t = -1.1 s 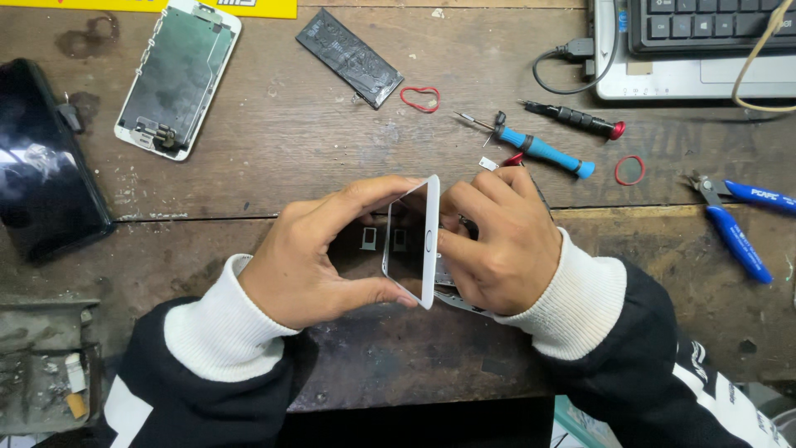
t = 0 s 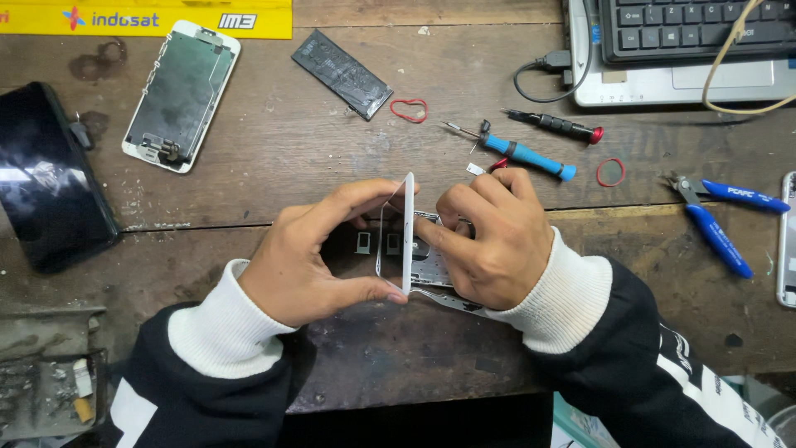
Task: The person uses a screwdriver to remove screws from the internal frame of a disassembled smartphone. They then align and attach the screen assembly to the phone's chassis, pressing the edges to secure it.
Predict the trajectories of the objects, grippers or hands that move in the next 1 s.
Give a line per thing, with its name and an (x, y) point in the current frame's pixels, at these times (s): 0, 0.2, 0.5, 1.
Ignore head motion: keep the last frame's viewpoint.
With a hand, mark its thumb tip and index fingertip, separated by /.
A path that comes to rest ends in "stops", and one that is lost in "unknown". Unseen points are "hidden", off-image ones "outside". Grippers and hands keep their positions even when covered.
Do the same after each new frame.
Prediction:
right hand: (451, 232)/(417, 220) (437, 231)/(423, 226) (482, 207)/(435, 178) (520, 163)/(486, 143)

